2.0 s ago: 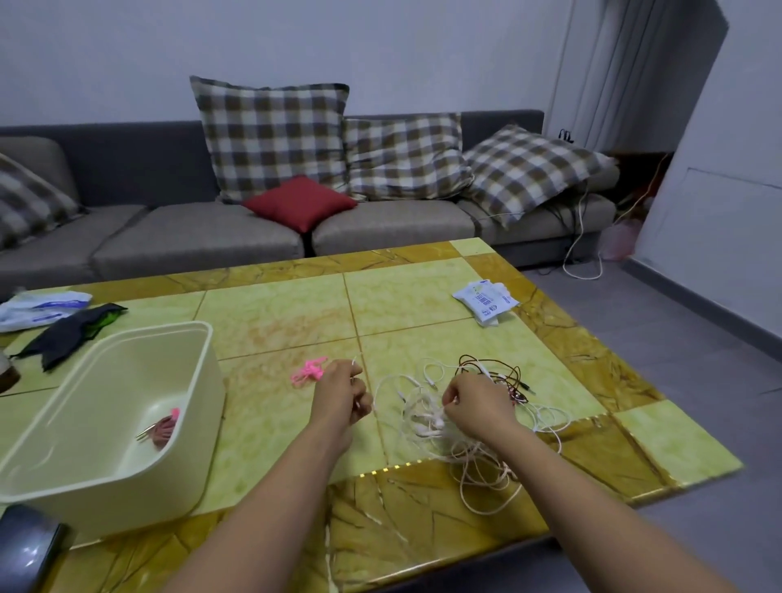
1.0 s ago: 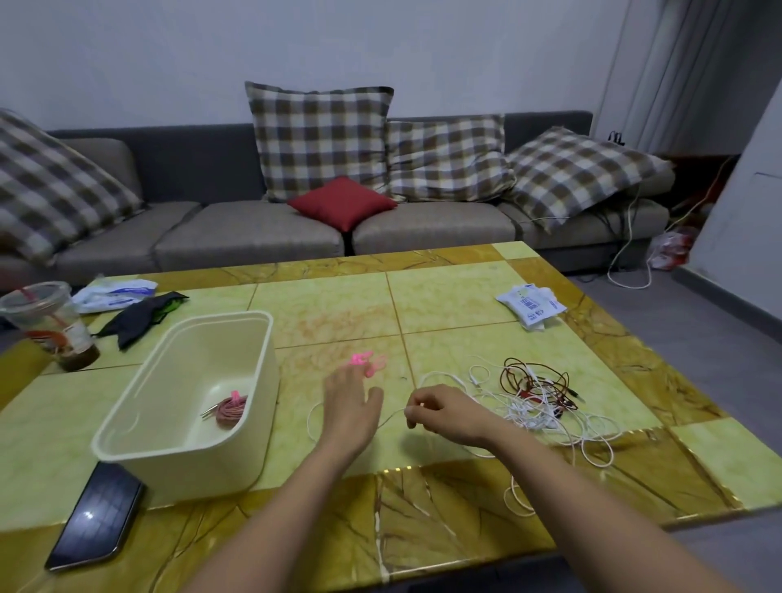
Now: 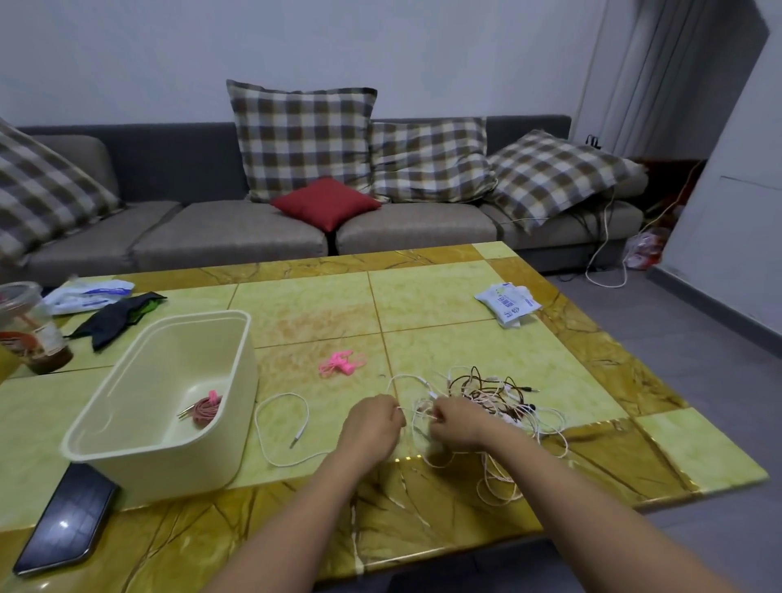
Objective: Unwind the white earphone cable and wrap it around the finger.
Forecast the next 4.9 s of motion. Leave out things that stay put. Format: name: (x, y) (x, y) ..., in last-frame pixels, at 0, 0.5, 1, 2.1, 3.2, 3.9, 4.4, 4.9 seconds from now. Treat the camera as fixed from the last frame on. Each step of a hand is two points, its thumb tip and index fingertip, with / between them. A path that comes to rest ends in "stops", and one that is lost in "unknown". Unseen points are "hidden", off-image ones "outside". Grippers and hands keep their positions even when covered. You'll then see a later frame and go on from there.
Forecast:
white earphone cable: (330, 451) (368, 381) (324, 421) (327, 410) (325, 450) (330, 432) stops
tangled bundle of red and white earphones: (495, 406) (524, 404) (504, 403) (486, 420) (500, 400) (484, 406) (436, 404) (444, 401)
left hand: (393, 402)/(395, 416) (335, 376)/(350, 373) (383, 387)/(389, 354) (407, 398)/(407, 338) (381, 364)/(387, 366) (415, 405)/(413, 395) (404, 387)/(409, 397) (392, 378)/(402, 381)
right hand: (431, 424)/(433, 425) (451, 391)/(447, 390) (405, 396)/(402, 402) (420, 394)/(415, 396) (424, 387)/(417, 390) (421, 398)/(411, 408) (450, 399)/(451, 389) (457, 397)/(461, 366)

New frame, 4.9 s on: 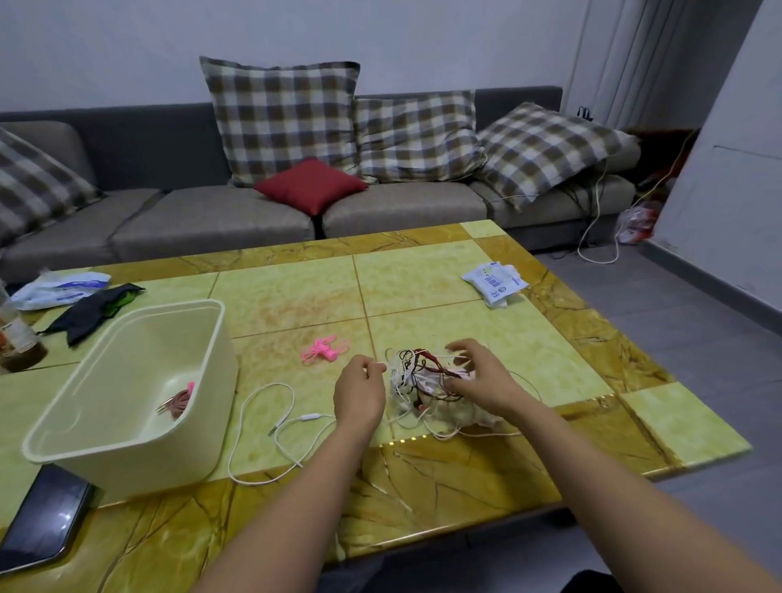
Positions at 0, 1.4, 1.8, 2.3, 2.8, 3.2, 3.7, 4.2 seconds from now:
white earphone cable: (312, 419) (315, 429) (310, 428) (312, 431) (306, 433) (298, 438) stops
tangled bundle of red and white earphones: (428, 385) (426, 394) (424, 391) (432, 394) (426, 398) (417, 403) (416, 397) (433, 374)
left hand: (373, 363)/(384, 366) (413, 355)/(425, 358) (410, 346)/(424, 346) (403, 368)/(416, 375) (407, 364)/(417, 377) (404, 372)/(409, 378) (393, 368)/(400, 373) (391, 351)/(403, 350)
right hand: (440, 380)/(444, 349) (428, 373)/(423, 359) (424, 373)/(428, 368) (442, 363)/(444, 367) (434, 356)/(429, 372) (421, 393)/(414, 393) (435, 364)/(434, 368) (419, 373)/(426, 350)

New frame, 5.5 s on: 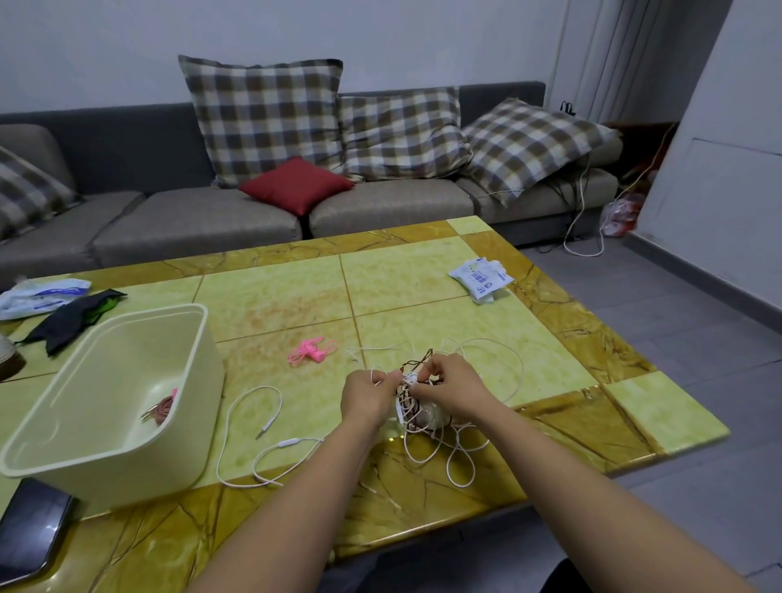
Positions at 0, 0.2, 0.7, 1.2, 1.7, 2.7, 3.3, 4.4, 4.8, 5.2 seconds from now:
white earphone cable: (291, 443) (291, 442) (289, 444) (300, 434) (285, 446) (285, 451) (277, 457) (355, 433) (329, 443) (318, 461)
tangled bundle of red and white earphones: (419, 401) (420, 403) (421, 400) (431, 396) (419, 405) (420, 390) (419, 394) (446, 386) (461, 377) (461, 377)
left hand: (399, 371)/(401, 390) (399, 373)/(399, 394) (411, 375)/(408, 382) (407, 365)/(402, 373) (406, 377)/(403, 386) (408, 377)/(404, 383) (403, 379)/(402, 383) (385, 356)/(388, 373) (360, 371)/(364, 382) (328, 379)/(344, 389)
right hand: (408, 390)/(418, 381) (419, 384)/(420, 383) (422, 393)/(417, 374) (424, 368)/(420, 370) (416, 384)/(422, 381) (408, 383)/(420, 373) (418, 375)/(411, 377) (428, 346)/(431, 338) (363, 391)/(360, 406) (328, 414)/(324, 393)

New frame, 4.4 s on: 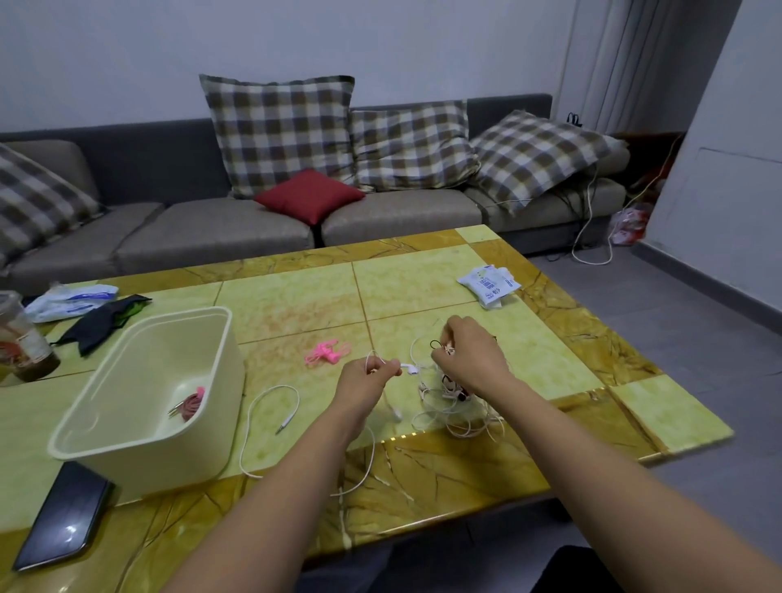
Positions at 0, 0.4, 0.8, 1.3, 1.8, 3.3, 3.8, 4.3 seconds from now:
white earphone cable: (370, 428) (346, 436) (336, 452) (337, 439) (332, 474) (339, 511) (346, 487) (343, 490)
tangled bundle of red and white earphones: (456, 385) (469, 377) stops
left hand: (398, 356)/(401, 372) (376, 369)/(379, 379) (346, 376)/(361, 385) (321, 406)/(328, 423) (337, 395)/(349, 416) (348, 390)/(362, 419) (346, 398)/(354, 427) (349, 399)/(360, 425)
right hand: (439, 346)/(442, 339) (378, 388)/(375, 402) (345, 408)/(341, 390) (411, 356)/(401, 368) (359, 399)/(348, 361) (359, 404)/(337, 412) (390, 394)/(373, 362) (357, 407)/(345, 423)

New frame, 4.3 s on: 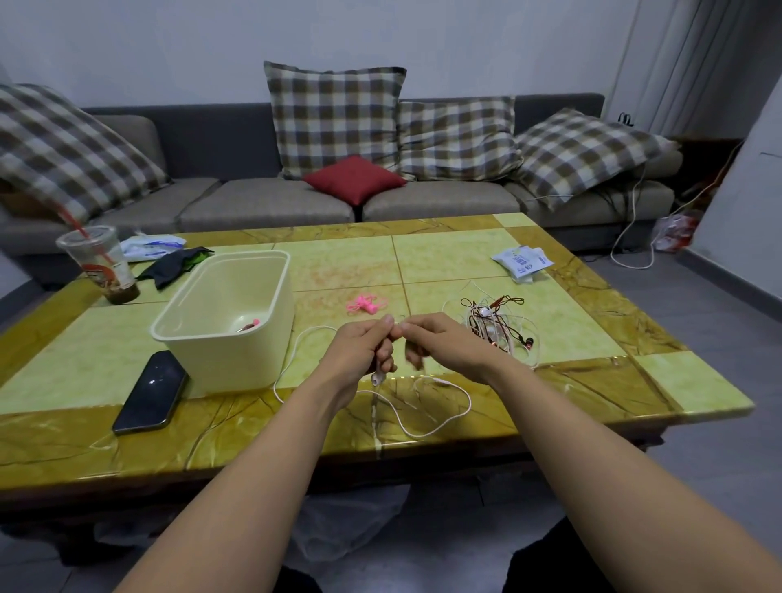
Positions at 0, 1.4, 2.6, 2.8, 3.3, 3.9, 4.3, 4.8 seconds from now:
white earphone cable: (381, 391) (381, 362) (388, 334) (397, 340) (377, 331) (375, 328) (392, 348) (390, 346)
left hand: (392, 317)/(400, 339) (383, 315)/(397, 331) (380, 300)/(403, 309) (396, 328)/(403, 350) (371, 300)/(395, 310) (365, 296)/(395, 307) (391, 330)/(400, 357) (393, 311)/(398, 336)
right hand: (398, 326)/(386, 340) (395, 358)/(395, 380) (399, 356)/(401, 376) (411, 336)/(424, 352) (397, 366)/(398, 388) (396, 366)/(395, 385) (407, 330)/(406, 336) (400, 329)/(390, 334)

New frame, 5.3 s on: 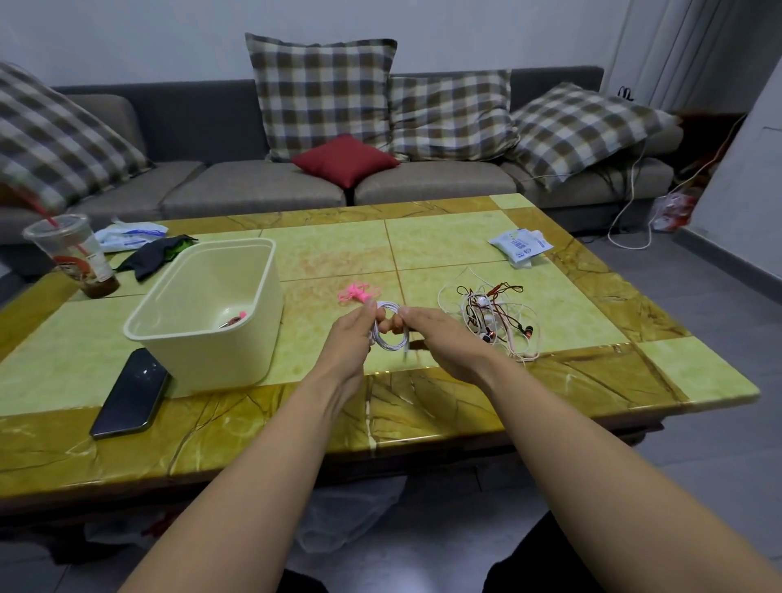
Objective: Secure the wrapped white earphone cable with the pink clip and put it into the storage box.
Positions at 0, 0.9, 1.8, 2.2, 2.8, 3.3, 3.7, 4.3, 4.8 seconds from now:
white earphone cable: (390, 326) (357, 326) (325, 313) (335, 322) (343, 327) (344, 330) (344, 329) (337, 327) (350, 327)
bunch of pink clips: (357, 293) (357, 293) (362, 303) (364, 312) (371, 313) (372, 313) (371, 314) (367, 289) (367, 289)
left hand: (371, 297)/(387, 318) (346, 297)/(359, 306) (335, 296)/(340, 310) (356, 306)/(337, 323) (360, 313)/(343, 327) (361, 315)/(350, 329) (359, 313)/(342, 330) (346, 307)/(349, 320) (365, 303)/(363, 318)
right hand: (399, 308)/(392, 330) (361, 305)/(358, 323) (367, 310)/(365, 300) (367, 321)/(358, 308) (364, 323)/(361, 315) (358, 324)/(364, 316) (362, 323)/(363, 319) (380, 304)/(382, 279) (362, 313)/(359, 308)

